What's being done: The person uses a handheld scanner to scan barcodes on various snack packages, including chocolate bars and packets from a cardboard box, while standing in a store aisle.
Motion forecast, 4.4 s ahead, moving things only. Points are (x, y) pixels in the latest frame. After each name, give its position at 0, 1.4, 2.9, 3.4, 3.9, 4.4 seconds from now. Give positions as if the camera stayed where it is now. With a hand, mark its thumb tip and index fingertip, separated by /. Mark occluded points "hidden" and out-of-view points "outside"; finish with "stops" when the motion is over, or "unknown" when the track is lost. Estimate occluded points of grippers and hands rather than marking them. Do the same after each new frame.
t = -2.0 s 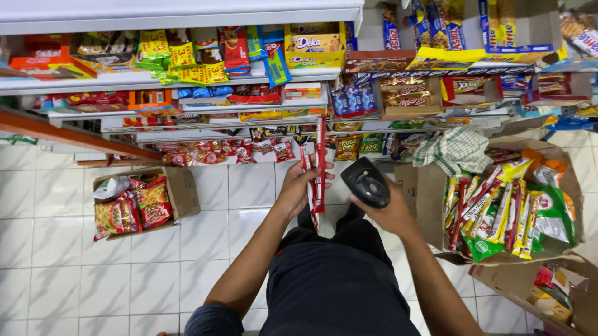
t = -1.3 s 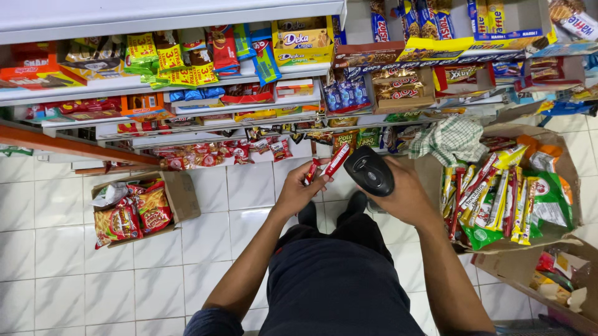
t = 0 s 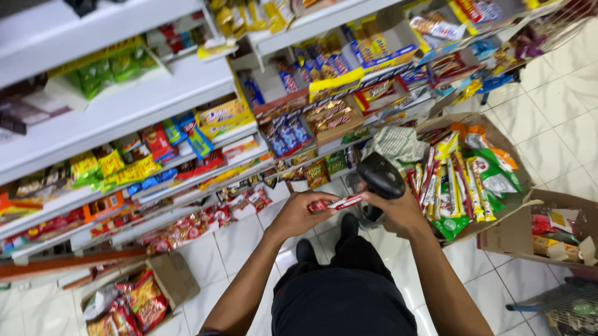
black handheld barcode scanner: (380, 178) (488, 83) (478, 15) (492, 42) (523, 27) (496, 23)
red and white wafer stick pack: (347, 202) (442, 11) outside outside hidden hidden
red and white wafer stick pack: (318, 205) (445, 55) (455, 26) (459, 29) (468, 2) outside
left hand: (332, 213)/(335, 200) (465, 51)/(477, 18) (455, 36)/(448, 18) (481, 64)/(533, 37) (471, 39)/(509, 20) (455, 6)/outside
right hand: (364, 197)/(366, 181) (457, 71)/(480, 63) (456, 19)/(448, 21) (472, 50)/(458, 33) (498, 33)/(489, 22) (461, 24)/(470, 14)

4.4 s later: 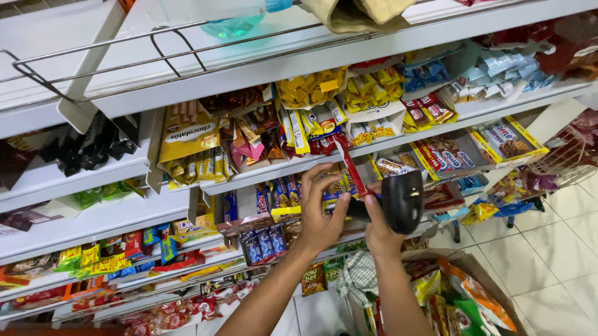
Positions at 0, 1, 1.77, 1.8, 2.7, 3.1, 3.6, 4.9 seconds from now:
black handheld barcode scanner: (401, 202) (395, 232) (411, 325) (410, 325) (413, 310) (423, 310) (401, 312) (294, 320)
red and white wafer stick pack: hidden hidden (401, 296) (401, 296) (397, 300) (391, 311) (355, 318) (236, 330)
red and white wafer stick pack: hidden hidden hidden hidden outside (400, 322) (378, 324) outside
left hand: (346, 193)/(339, 176) (369, 231)/(371, 218) (390, 330)/(395, 310) (389, 329)/(396, 309) (396, 321)/(395, 302) (398, 317)/(398, 304) (364, 309)/(370, 301) (249, 295)/(253, 299)
right hand: (370, 198)/(379, 189) (377, 239)/(383, 223) (398, 334)/(405, 326) (397, 333)/(404, 327) (398, 318)/(402, 314) (405, 316)/(406, 310) (381, 321)/(385, 310) outside/(281, 324)

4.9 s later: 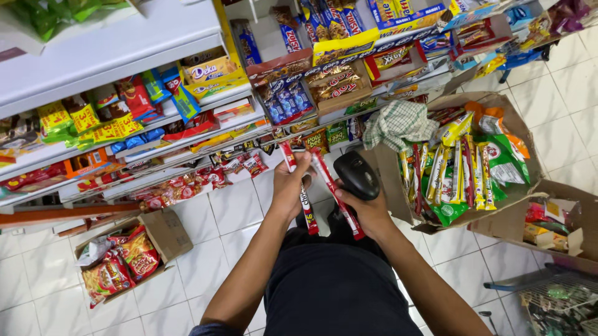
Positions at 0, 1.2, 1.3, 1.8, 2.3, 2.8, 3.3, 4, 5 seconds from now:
black handheld barcode scanner: (357, 175) (347, 164) (342, 168) (355, 169) (348, 166) (346, 165) (348, 157) (343, 160) (347, 176)
red and white wafer stick pack: (300, 189) (294, 193) (299, 193) (304, 195) (300, 193) (299, 186) (299, 182) (292, 190) (284, 185)
red and white wafer stick pack: (336, 194) (311, 192) (316, 193) (329, 193) (324, 188) (323, 184) (311, 179) (309, 182) (299, 177)
left hand: (308, 155)/(311, 159) (309, 167)/(305, 149) (313, 165)/(309, 148) (309, 165)/(308, 153) (303, 168)/(315, 167) (307, 173)/(312, 167) (315, 184)/(314, 165) (311, 195)/(317, 167) (303, 185)/(305, 158)
right hand: (338, 194)/(341, 181) (331, 189)/(335, 170) (324, 192)/(329, 173) (332, 187)/(337, 173) (327, 183)/(332, 172) (324, 179)/(327, 163) (324, 171)/(328, 163) (322, 174)/(326, 166) (336, 198)/(341, 186)

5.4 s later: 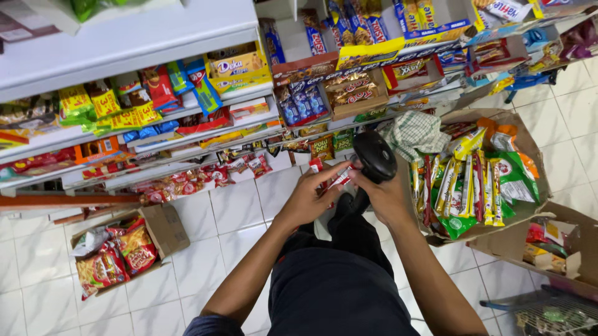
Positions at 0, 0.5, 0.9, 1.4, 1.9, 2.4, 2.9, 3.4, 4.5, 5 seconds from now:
black handheld barcode scanner: (374, 157) (385, 156) (416, 149) (471, 113) (496, 82) (546, 25) outside outside outside outside
red and white wafer stick pack: (319, 173) (346, 184) (384, 135) (463, 126) (491, 69) (548, 16) outside outside outside outside
red and white wafer stick pack: (338, 180) (359, 171) (402, 140) (467, 93) (473, 66) (531, 13) outside outside outside outside
left hand: (342, 188)/(350, 160) (361, 179)/(330, 131) (379, 145)/(375, 120) (448, 177)/(469, 179) (467, 144)/(527, 123) (526, 106)/(539, 57) (556, 57)/outside (535, 69)/outside outside (456, 12)/outside
right hand: (351, 174)/(357, 161) (362, 168)/(371, 160) (395, 157)/(398, 148) (456, 120)/(420, 119) (457, 106)/(457, 96) (501, 47)/(506, 9) (501, 15)/outside outside outside outside

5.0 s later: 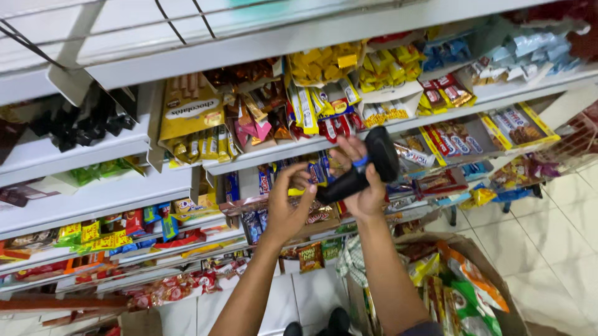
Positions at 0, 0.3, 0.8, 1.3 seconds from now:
black handheld barcode scanner: (376, 160) (383, 202) (395, 309) (425, 319)
left hand: (314, 187)/(305, 165) (341, 206)/(342, 197) (371, 315)/(380, 304) (397, 315)/(402, 303)
right hand: (373, 168)/(355, 143) (374, 210)/(362, 195) (380, 312)/(382, 306) (408, 320)/(410, 316)

